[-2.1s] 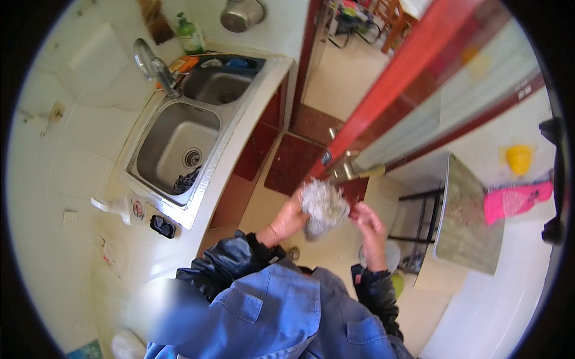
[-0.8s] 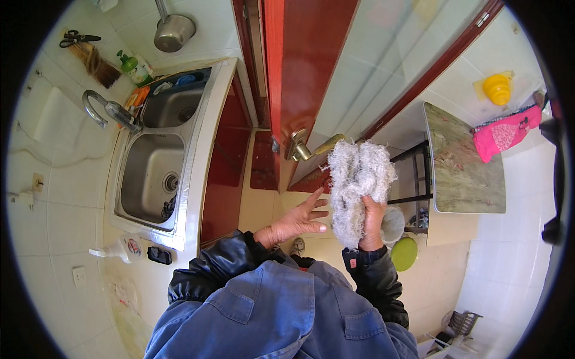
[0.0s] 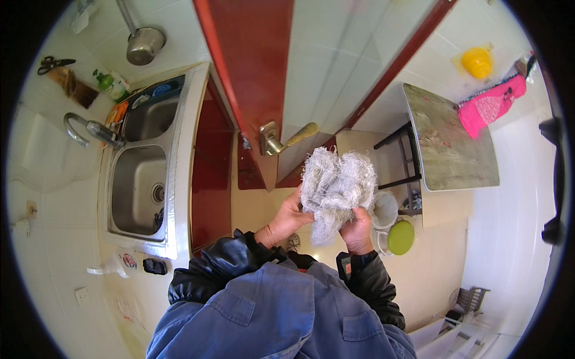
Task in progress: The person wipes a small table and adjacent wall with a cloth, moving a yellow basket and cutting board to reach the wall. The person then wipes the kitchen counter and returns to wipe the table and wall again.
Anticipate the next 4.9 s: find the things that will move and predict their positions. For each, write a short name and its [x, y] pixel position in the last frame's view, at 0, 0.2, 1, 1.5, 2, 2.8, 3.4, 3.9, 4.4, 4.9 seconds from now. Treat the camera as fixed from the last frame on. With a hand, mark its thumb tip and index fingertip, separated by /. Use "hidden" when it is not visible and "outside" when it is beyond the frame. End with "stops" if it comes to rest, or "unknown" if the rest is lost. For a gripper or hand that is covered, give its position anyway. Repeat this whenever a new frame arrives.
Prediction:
fluffy grey-white cloth: [337, 188] [336, 206] [335, 198] [338, 195] [345, 201] [348, 208] [325, 229] [315, 189] [326, 202] [352, 220]
left hand: [321, 217]/[316, 180] [328, 209]/[329, 194] [292, 193]/[311, 185] [301, 200]/[306, 180] [301, 197]/[312, 185] [302, 210]/[311, 193] [312, 231]/[323, 200] [300, 189]/[305, 181] [317, 211]/[324, 196] [352, 235]/[355, 209]
right hand: [353, 207]/[344, 188] [352, 221]/[352, 197] [361, 199]/[366, 188] [384, 206]/[375, 186] [372, 205]/[369, 193] [392, 204]/[382, 191] [329, 223]/[319, 214] [343, 219]/[341, 208] [346, 211]/[347, 195] [341, 244]/[360, 215]

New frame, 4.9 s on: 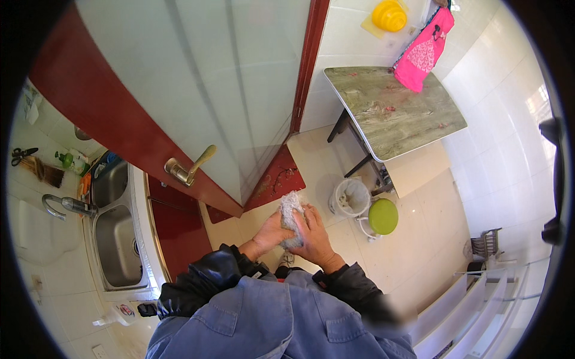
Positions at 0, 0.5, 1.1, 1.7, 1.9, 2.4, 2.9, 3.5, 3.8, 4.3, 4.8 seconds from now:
fluffy grey-white cloth: [291, 218] [331, 219] [377, 156] [382, 140] [374, 129] [372, 124] [394, 115] [364, 76] [382, 76] [378, 58] [374, 48]
left hand: [295, 233]/[294, 207] [323, 232]/[328, 202] [321, 170]/[325, 161] [328, 149]/[331, 143] [335, 141]/[337, 138] [346, 131]/[346, 119] [347, 124]/[348, 106] [340, 111]/[341, 93] [337, 112]/[338, 92] stops
right hand: [290, 244]/[294, 212] [327, 232]/[336, 210] [379, 159]/[388, 153] [377, 145]/[389, 135] [374, 140]/[377, 126] [372, 138]/[374, 121] [391, 120]/[395, 112] [364, 80]/[363, 74] [379, 80]/[382, 76] [381, 55]/[390, 54] [378, 49]/[388, 42]

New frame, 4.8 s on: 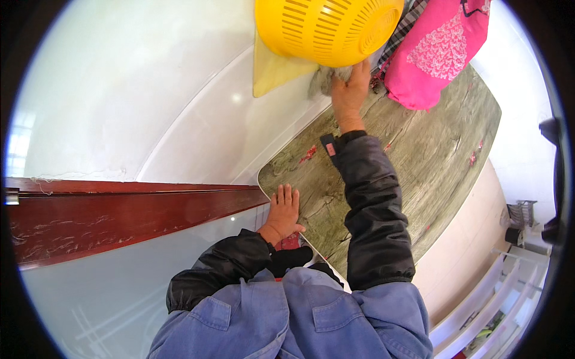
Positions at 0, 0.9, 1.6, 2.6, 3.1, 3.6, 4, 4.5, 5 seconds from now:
fluffy grey-white cloth: [330, 81] [292, 129] [263, 100] [276, 95] [275, 119] [265, 140] [263, 11] [316, 4] outside
pale yellow cutting board: [276, 70] [276, 70] [276, 70] [276, 70] [309, 3] [342, 111] [308, 204] stops
right hand: [339, 74]/[356, 52] [292, 137]/[304, 117] [284, 125]/[274, 94] [289, 113]/[293, 79] [279, 122]/[293, 97] [276, 147]/[279, 115] [279, 38]/outside [328, 17]/outside outside

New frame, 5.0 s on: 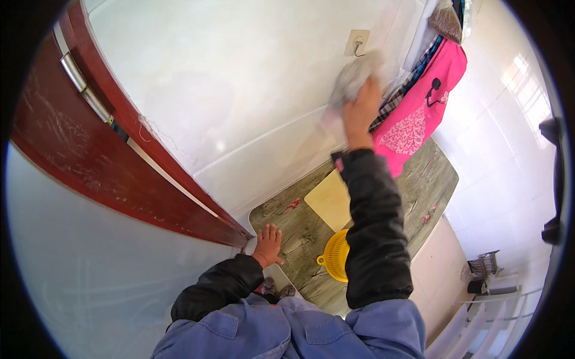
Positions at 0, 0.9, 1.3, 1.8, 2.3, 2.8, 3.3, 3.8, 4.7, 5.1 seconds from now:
fluffy grey-white cloth: [355, 81] [305, 106] [307, 101] [182, 88] [245, 139] [315, 141] [305, 120] [350, 113] [371, 64] [372, 72]
right hand: [354, 96]/[363, 76] [316, 129]/[315, 97] [309, 117]/[327, 86] [198, 121]/[182, 109] [252, 169]/[246, 164] [323, 147]/[340, 129] [307, 139]/[316, 115] [356, 105]/[365, 95] [369, 77]/[384, 57] [376, 75]/[389, 60]

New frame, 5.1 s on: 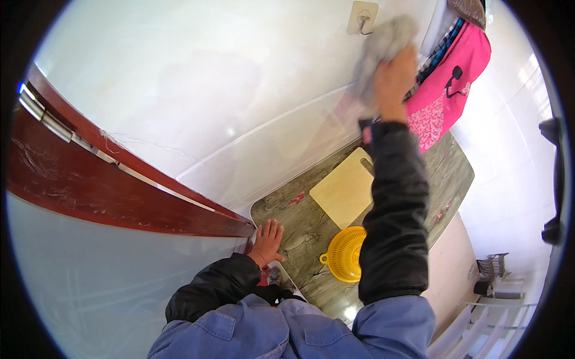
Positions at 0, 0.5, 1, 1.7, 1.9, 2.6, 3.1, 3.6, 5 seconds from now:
fluffy grey-white cloth: [384, 56] [337, 123] [329, 141] [294, 175] [275, 163] [214, 210] [382, 213] [373, 276] [389, 241]
pale yellow cutting board: [346, 188] [346, 188] [346, 188] [346, 188] [346, 188] [346, 188] [346, 188] [346, 188] [359, 192]
right hand: [389, 59]/[403, 42] [342, 126]/[357, 112] [331, 142]/[345, 130] [294, 174]/[299, 165] [269, 181]/[287, 163] [217, 202]/[209, 199] [396, 218]/[397, 203] [374, 277]/[383, 269] [393, 249]/[399, 238]

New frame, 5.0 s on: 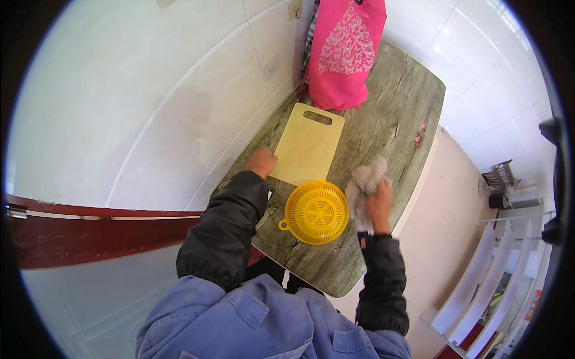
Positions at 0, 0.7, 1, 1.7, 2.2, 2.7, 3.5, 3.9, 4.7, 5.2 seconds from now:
fluffy grey-white cloth: [366, 184] [334, 168] [351, 170] [354, 184] [354, 186] [348, 213] [349, 215] [344, 214] [343, 215] [321, 215]
yellow plastic colander basket: [316, 212] [316, 212] [316, 212] [316, 212] [316, 212] [305, 227] [307, 219] [250, 75] [243, 33] [219, 48]
pale yellow cutting board: [307, 144] [309, 144] [299, 122] [216, 44] [205, 71] stops
left hand: [273, 158]/[268, 160] [292, 158]/[288, 156] [280, 146]/[275, 137] [220, 98]/[215, 90] [278, 218]/[270, 207] [276, 236]/[271, 227] [283, 209]/[285, 201] [218, 64]/[224, 77] [194, 2]/[203, 10] [231, 136]/[197, 117]
right hand: [373, 192]/[375, 177] [343, 171]/[334, 160] [359, 173]/[358, 158] [360, 190]/[365, 176] [360, 192]/[365, 175] [344, 230]/[351, 215] [343, 227]/[353, 213] [344, 229]/[351, 214] [343, 229]/[351, 215] [324, 230]/[324, 218]

